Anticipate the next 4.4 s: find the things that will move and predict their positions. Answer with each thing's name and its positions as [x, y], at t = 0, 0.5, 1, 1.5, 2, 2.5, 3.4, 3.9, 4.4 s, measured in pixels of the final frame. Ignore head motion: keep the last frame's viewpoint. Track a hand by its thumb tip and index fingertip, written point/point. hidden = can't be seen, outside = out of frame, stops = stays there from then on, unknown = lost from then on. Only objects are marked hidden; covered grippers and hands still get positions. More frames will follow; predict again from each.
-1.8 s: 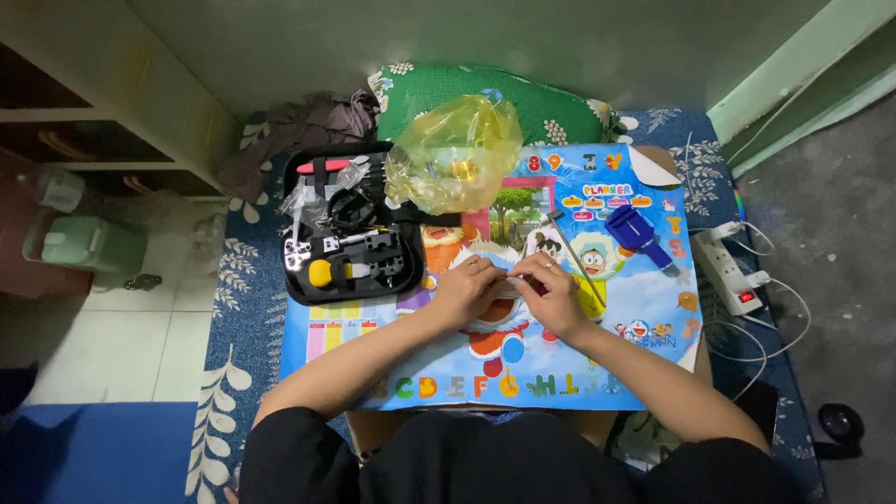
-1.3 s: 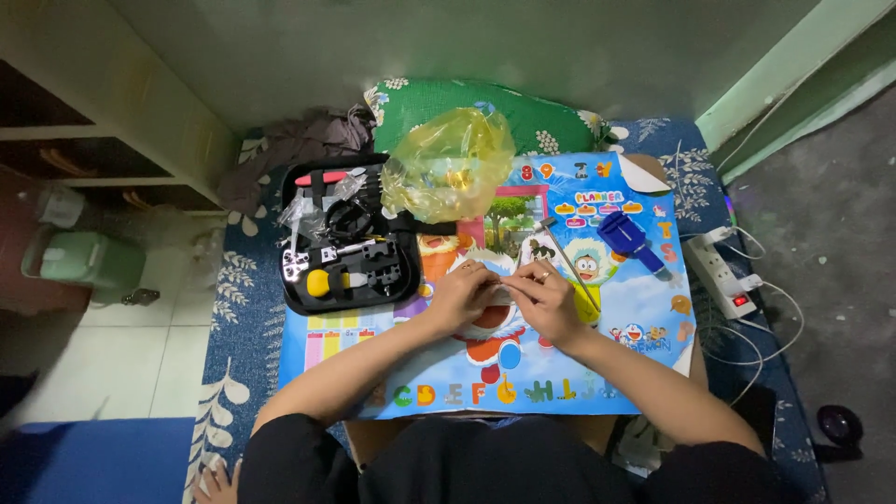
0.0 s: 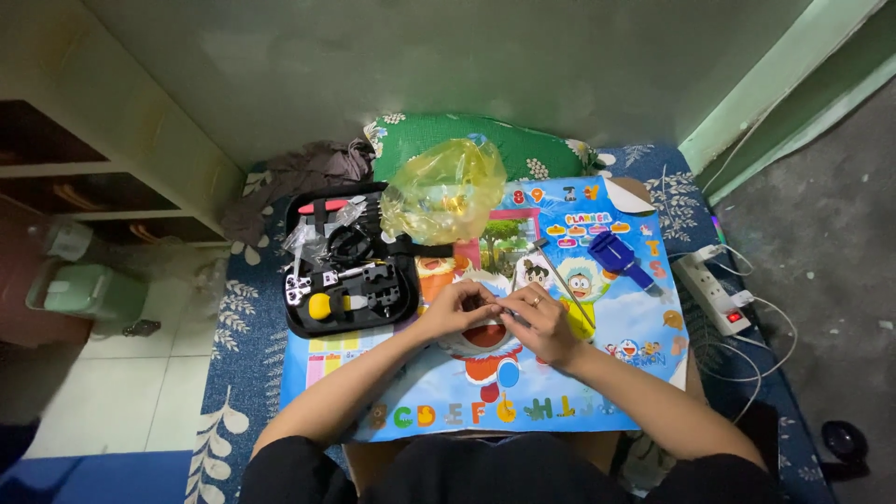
small metal watch band: [496, 307] [502, 312] [502, 312] [499, 312] [499, 309] [492, 305] [497, 303] [474, 279] [469, 269]
left hand: [502, 313]/[500, 308] [500, 314]/[498, 308] [499, 314]/[497, 306] [500, 318]/[498, 310] [500, 313]/[500, 305] [496, 308]/[498, 302] [494, 312]/[494, 293] [473, 283]/[471, 280] [467, 276]/[466, 273]
right hand: [500, 311]/[494, 303] [499, 313]/[498, 311] [501, 310]/[498, 310] [500, 314]/[499, 314] [506, 305]/[502, 307] [506, 302]/[505, 309] [560, 271]/[558, 266] [537, 309]/[545, 287] [518, 299]/[529, 266]

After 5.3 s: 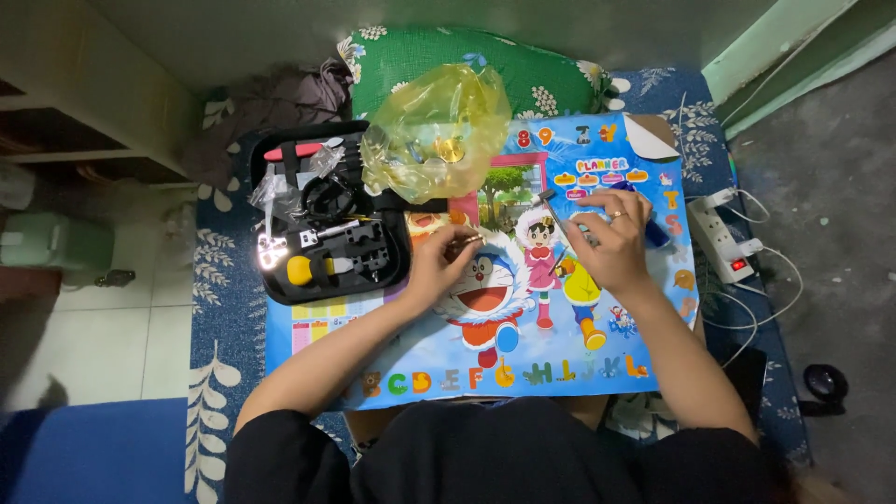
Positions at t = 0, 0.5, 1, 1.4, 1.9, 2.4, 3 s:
small metal watch band: [475, 238] [482, 250] [489, 256] [492, 257] [501, 267] [499, 260] [501, 275]
left hand: [482, 245]/[479, 236] [486, 253]/[484, 247] [489, 269]/[492, 249] [488, 268]/[495, 254] [495, 267]/[497, 260] [487, 252]/[493, 251] [499, 277]/[498, 273]
right hand: [567, 220]/[575, 226] [567, 258]/[553, 259] [558, 256]/[541, 257] [541, 259]/[531, 256] [520, 274]/[519, 276] [520, 275]/[516, 275] [520, 264]/[516, 260]

